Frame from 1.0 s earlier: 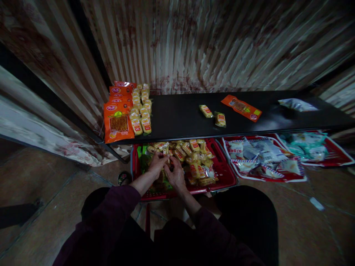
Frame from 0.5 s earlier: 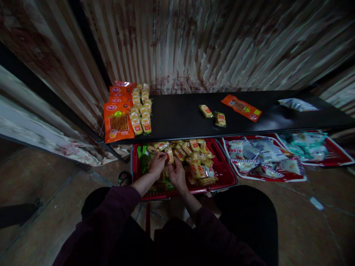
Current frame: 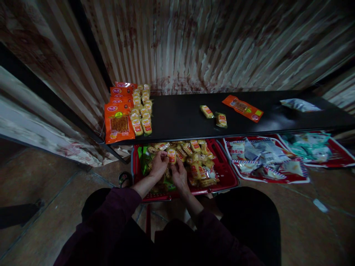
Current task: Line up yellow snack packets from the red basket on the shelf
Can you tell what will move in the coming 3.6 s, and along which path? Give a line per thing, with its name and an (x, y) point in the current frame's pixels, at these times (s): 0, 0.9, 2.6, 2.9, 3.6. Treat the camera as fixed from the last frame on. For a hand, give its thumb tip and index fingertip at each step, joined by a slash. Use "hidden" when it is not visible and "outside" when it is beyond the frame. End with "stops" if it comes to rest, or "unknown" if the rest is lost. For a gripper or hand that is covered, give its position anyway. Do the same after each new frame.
yellow snack packet with red label: (172, 157) (174, 148) (169, 100) (167, 92) (164, 86)
left hand: (167, 158)/(167, 155) (166, 154)/(170, 149) (169, 107)/(167, 103) (167, 99)/(166, 96) (165, 89)/(164, 90)
right hand: (172, 163)/(174, 156) (175, 156)/(175, 150) (169, 109)/(168, 106) unknown

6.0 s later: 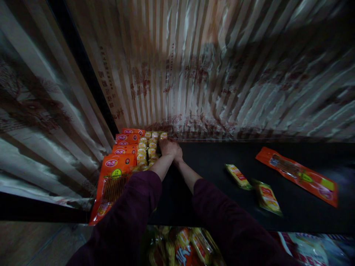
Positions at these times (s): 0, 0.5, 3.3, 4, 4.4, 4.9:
yellow snack packet with red label: hidden hidden (196, 261) outside outside (200, 255)
left hand: (177, 145)/(176, 140) (176, 156)/(174, 151) outside/(198, 263) outside/(194, 252) (194, 259)/(190, 244) (187, 251)/(188, 235)
right hand: (168, 147)/(168, 140) (177, 159)/(173, 150) outside/(193, 241) outside/(203, 251) outside/(202, 244) outside/(210, 254)

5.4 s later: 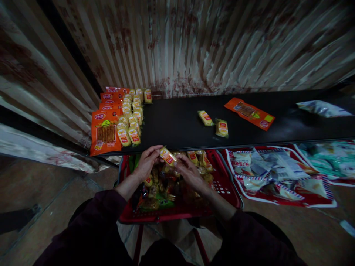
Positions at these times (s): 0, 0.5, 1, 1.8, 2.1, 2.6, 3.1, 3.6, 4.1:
yellow snack packet with red label: (168, 157) (167, 156) (168, 152) (170, 149) (168, 147) (166, 149) stops
left hand: (162, 151)/(163, 148) (160, 148)/(162, 147) (161, 147)/(160, 144) (167, 153)/(166, 148) (168, 154)/(167, 149) (168, 156)/(166, 150) (165, 156)/(165, 150) stops
right hand: (175, 163)/(175, 160) (173, 164)/(172, 159) (174, 162)/(173, 152) stops

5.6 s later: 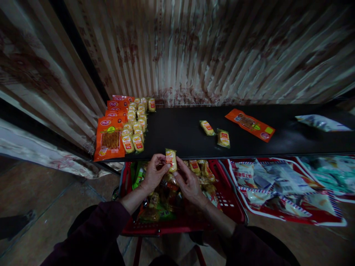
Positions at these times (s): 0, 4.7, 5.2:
yellow snack packet with red label: (171, 160) (152, 106) (152, 106)
right hand: (175, 173)/(176, 157) (155, 116)/(152, 111) (155, 116)/(154, 109)

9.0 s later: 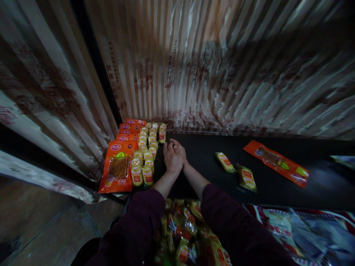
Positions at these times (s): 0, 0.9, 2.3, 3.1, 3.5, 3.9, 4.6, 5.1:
yellow snack packet with red label: hidden hidden (181, 221) (182, 224) (182, 235) (182, 232) stops
right hand: (171, 148)/(167, 141) (186, 227)/(175, 209) (191, 237)/(184, 216) (187, 234)/(182, 218) (191, 241)/(179, 231) (193, 242)/(180, 230) (190, 238)/(184, 216) (186, 230)/(186, 223)

